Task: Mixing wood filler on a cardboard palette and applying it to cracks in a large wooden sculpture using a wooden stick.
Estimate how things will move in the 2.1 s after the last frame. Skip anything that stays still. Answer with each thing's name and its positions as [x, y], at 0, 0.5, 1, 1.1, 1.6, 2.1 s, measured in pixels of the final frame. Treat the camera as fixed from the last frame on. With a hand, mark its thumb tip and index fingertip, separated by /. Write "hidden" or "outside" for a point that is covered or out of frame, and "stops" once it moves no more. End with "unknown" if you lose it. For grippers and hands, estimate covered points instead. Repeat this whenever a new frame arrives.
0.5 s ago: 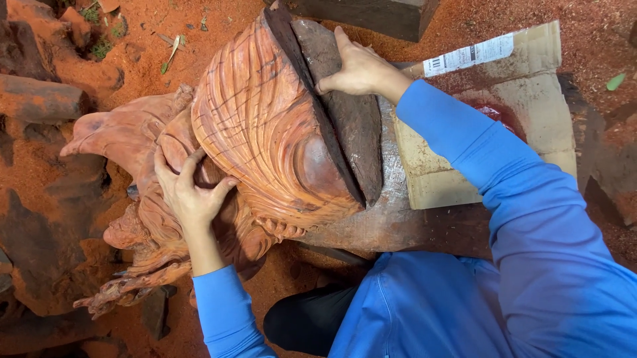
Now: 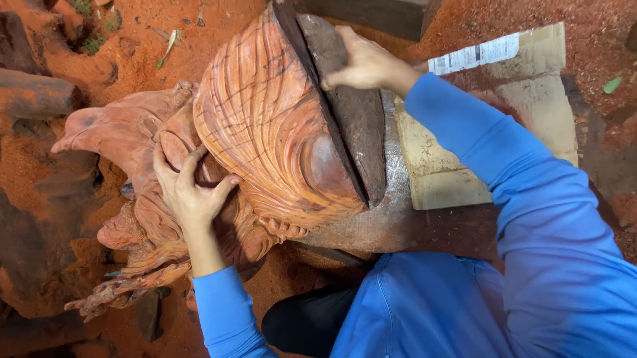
right hand: [328, 89]/[338, 27] [340, 110]/[355, 83] [354, 110]/[355, 72] [352, 109]/[358, 62] [365, 107]/[360, 71] [365, 100]/[359, 53]

